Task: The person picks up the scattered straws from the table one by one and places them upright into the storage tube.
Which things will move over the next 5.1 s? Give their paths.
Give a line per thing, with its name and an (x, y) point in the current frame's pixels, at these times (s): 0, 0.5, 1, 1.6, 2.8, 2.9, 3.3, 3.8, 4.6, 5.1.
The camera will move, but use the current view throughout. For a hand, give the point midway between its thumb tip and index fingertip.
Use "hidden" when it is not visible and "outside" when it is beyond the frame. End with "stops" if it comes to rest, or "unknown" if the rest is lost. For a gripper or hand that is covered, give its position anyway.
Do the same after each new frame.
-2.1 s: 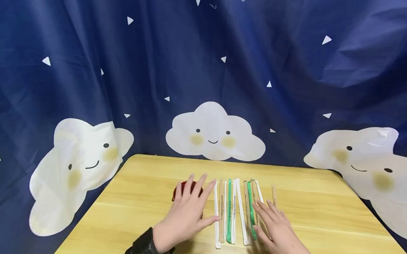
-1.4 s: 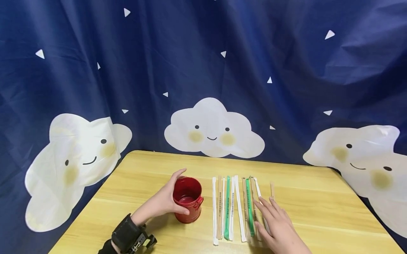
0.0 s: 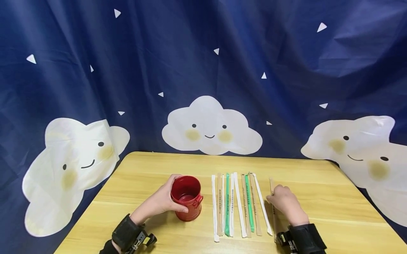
brown paper-wrapped straw: (273, 208) (274, 209) (273, 209) (274, 207) (273, 181) (272, 180) (266, 173) (245, 171) (197, 161) (172, 175)
right hand: (272, 200) (274, 202) (275, 202) (275, 200) (275, 176) (275, 174) (269, 172) (248, 174) (201, 164) (175, 176)

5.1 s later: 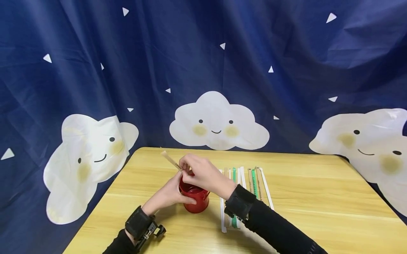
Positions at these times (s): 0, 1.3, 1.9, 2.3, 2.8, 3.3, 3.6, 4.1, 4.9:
brown paper-wrapped straw: (180, 169) (180, 178) stops
right hand: (182, 170) (185, 182) (186, 182) (194, 178) (225, 170) (261, 177) (270, 183) (268, 191) (268, 193)

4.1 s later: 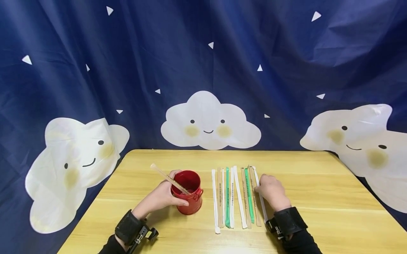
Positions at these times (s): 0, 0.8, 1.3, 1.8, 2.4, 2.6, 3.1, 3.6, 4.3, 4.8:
white paper-wrapped straw: (261, 195) (261, 193) (261, 192) (260, 186) (258, 175) (254, 173) (238, 169) (232, 168) (215, 170) (204, 180)
right hand: (260, 189) (261, 191) (261, 190) (262, 187) (261, 173) (258, 171) (243, 171) (238, 171) (226, 174) (211, 178)

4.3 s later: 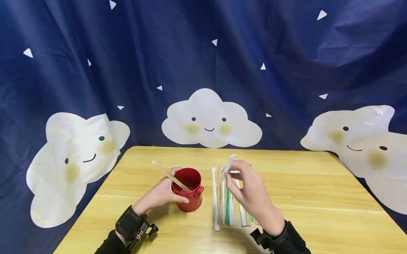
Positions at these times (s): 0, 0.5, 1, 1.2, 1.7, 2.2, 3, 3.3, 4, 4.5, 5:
white paper-wrapped straw: (226, 170) (215, 175) (196, 162) (188, 165) (179, 166) (174, 171) stops
right hand: (227, 173) (213, 176) (197, 164) (189, 167) (182, 171) (179, 177) (180, 179) (180, 181) (182, 183) (188, 170) (235, 157)

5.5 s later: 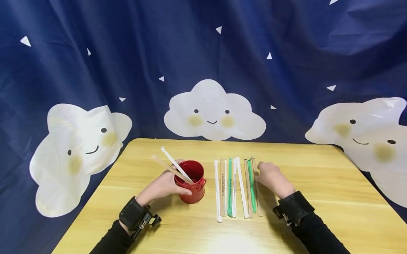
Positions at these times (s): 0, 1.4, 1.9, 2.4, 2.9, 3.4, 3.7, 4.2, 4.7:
brown paper-wrapped straw: (257, 186) (262, 185) (263, 185) (263, 184) (256, 172) (248, 163) (244, 161) (233, 158) (224, 150)
right hand: (259, 176) (263, 181) (263, 180) (264, 179) (254, 169) (250, 161) (246, 159) (234, 159) (224, 156)

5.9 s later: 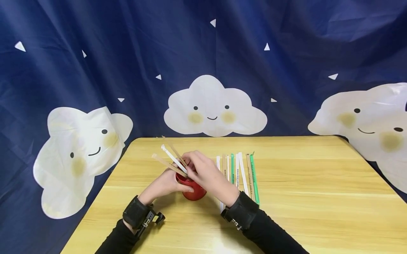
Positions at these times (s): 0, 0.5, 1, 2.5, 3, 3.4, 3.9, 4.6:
right hand: (185, 163) (181, 169) (182, 169) (181, 167) (202, 159) (236, 161) (255, 169) (258, 176)

